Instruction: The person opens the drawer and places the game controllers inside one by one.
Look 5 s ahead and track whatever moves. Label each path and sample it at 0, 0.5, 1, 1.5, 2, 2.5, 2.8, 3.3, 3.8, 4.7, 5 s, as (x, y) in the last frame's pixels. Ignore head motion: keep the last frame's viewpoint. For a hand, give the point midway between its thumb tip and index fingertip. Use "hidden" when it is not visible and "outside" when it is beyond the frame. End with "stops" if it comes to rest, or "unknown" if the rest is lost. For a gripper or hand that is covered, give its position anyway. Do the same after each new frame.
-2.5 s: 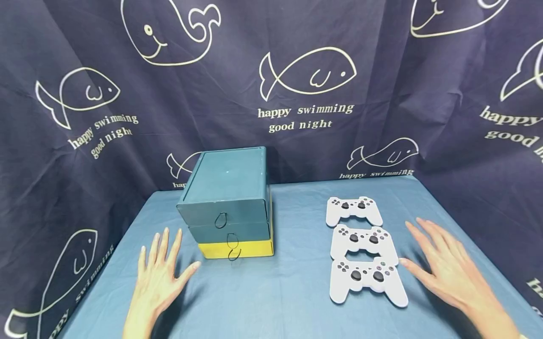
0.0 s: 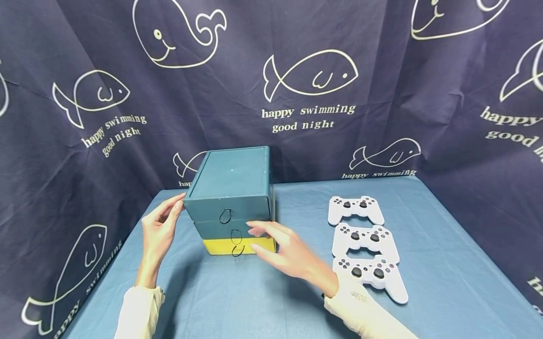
teal plastic drawer with loop pull: (227, 209) (227, 209) (227, 209) (227, 209) (227, 208) (227, 209) (227, 210) (227, 214) (226, 217) (224, 222) (225, 224)
right hand: (255, 237) (236, 230) (228, 225) (224, 223) (224, 221) (224, 222) (224, 224) (223, 229) (221, 233) (220, 242) (219, 246)

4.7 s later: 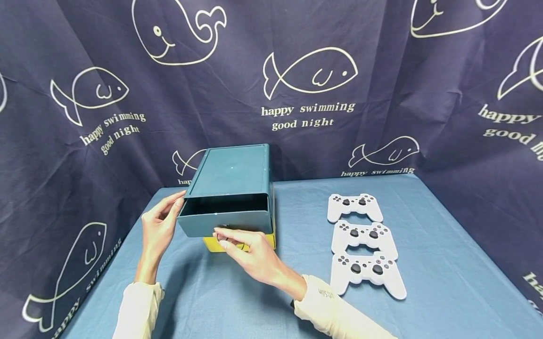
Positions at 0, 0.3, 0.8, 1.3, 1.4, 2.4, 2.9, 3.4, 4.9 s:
teal plastic drawer with loop pull: (225, 219) (225, 221) (224, 224) (223, 227) (223, 228) (222, 231) stops
right hand: (221, 240) (220, 244) (219, 250) (218, 256) (219, 257) (218, 271) (218, 275) (218, 278) (331, 249)

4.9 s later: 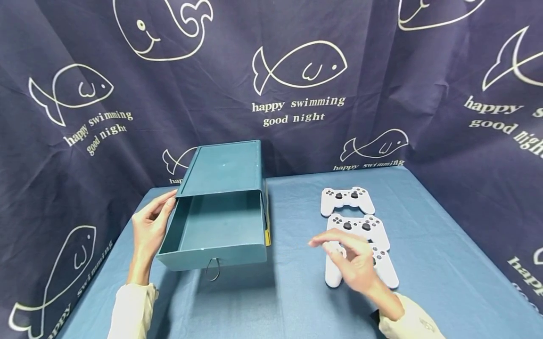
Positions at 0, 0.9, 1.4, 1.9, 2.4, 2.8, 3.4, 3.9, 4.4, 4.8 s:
right hand: (325, 243) (378, 210) (380, 201) (377, 198) (376, 197) (374, 197) (370, 198) stops

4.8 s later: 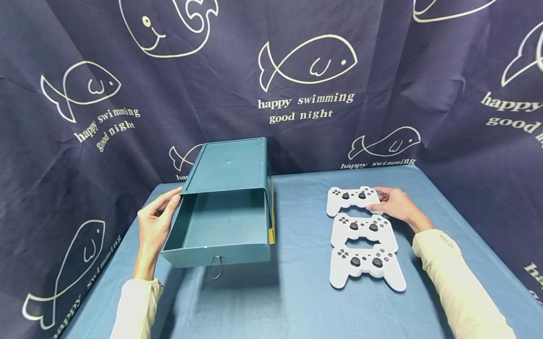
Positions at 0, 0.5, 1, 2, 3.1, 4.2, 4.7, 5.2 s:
white game controller: (354, 198) (354, 198) (353, 197) (352, 189) (340, 183) (308, 181) (291, 184) (271, 185)
right hand: (375, 198) (376, 199) (377, 198) (377, 191) (367, 186) (337, 182) (322, 184) (302, 185)

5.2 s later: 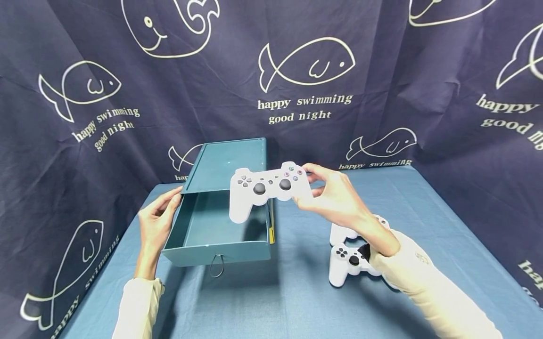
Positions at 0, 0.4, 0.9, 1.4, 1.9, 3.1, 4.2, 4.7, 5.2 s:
white game controller: (271, 185) (261, 187) (249, 191) (237, 197) (229, 204) (229, 213) (225, 223) stops
right hand: (302, 185) (292, 188) (280, 192) (270, 195) (262, 198) (252, 208) (247, 210) (239, 253) (229, 279)

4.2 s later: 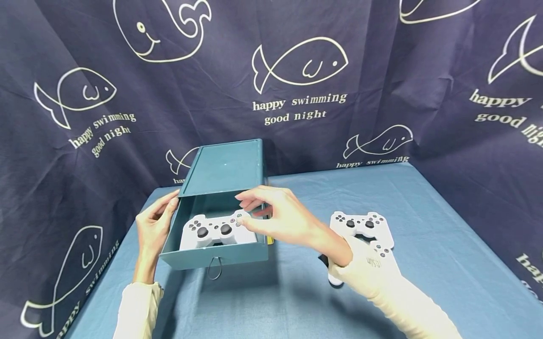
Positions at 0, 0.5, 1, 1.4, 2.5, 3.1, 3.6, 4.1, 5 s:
teal plastic drawer with loop pull: (218, 245) (218, 245) (218, 245) (218, 245) (215, 245) (216, 243) (216, 240) (216, 235) (218, 220)
right hand: (242, 211) (234, 255) (226, 280) (219, 279) (212, 277) (212, 272) (212, 268) (213, 260) (216, 241)

